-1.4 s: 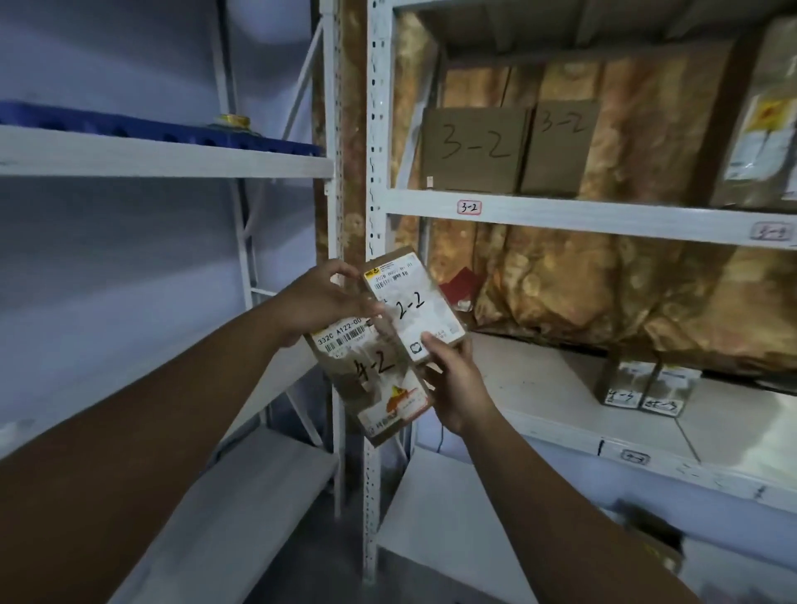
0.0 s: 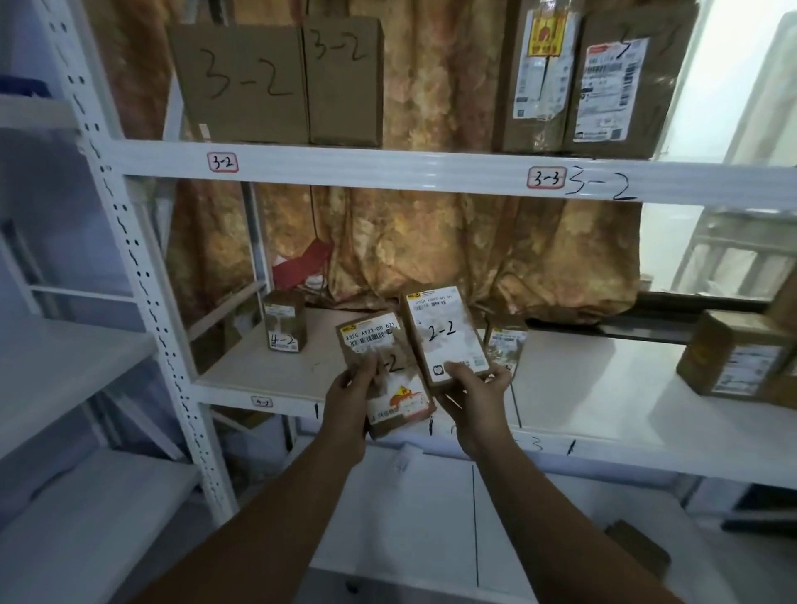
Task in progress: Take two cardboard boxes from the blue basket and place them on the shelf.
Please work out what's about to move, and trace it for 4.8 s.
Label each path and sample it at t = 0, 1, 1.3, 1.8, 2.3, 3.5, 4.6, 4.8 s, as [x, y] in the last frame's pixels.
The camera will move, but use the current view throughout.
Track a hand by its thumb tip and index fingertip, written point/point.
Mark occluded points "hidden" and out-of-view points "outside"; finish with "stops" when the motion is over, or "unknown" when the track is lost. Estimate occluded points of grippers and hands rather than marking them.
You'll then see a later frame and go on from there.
small cardboard box marked 4-2: [385, 371] [347, 361] [336, 365] [342, 333] [333, 333] [309, 317] [311, 305] [311, 305]
cardboard box with white label marked 2-2: [443, 334] [392, 341] [391, 350] [382, 319] [371, 308] [370, 301] [576, 200] [637, 109]
left hand: [376, 353]/[383, 366] [340, 349]/[340, 344] [335, 363]/[317, 336] [338, 327]/[327, 296] [331, 304]/[321, 298] [318, 286]/[326, 268] [543, 247]/[531, 177] [587, 186]/[581, 95]
right hand: [444, 368]/[474, 363] [383, 346]/[408, 346] [382, 368]/[409, 343] [380, 330]/[383, 315] [369, 318]/[372, 303] [365, 311]/[369, 300] [599, 198]/[605, 177] [648, 126]/[694, 76]

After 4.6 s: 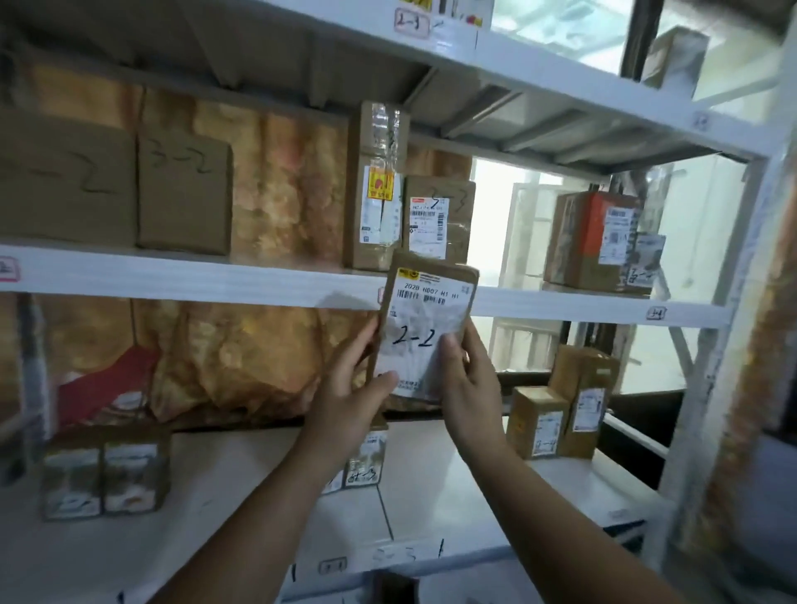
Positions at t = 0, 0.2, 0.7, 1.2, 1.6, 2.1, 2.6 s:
cardboard box with white label marked 2-2: [423, 329] [459, 271] [315, 47] outside outside outside outside
left hand: [404, 373]/[387, 310] [433, 326]/[422, 261] [289, 153]/[247, 47] outside outside outside outside
right hand: [441, 328]/[440, 306] [469, 287]/[488, 248] [300, 142]/[385, 34] outside outside outside outside

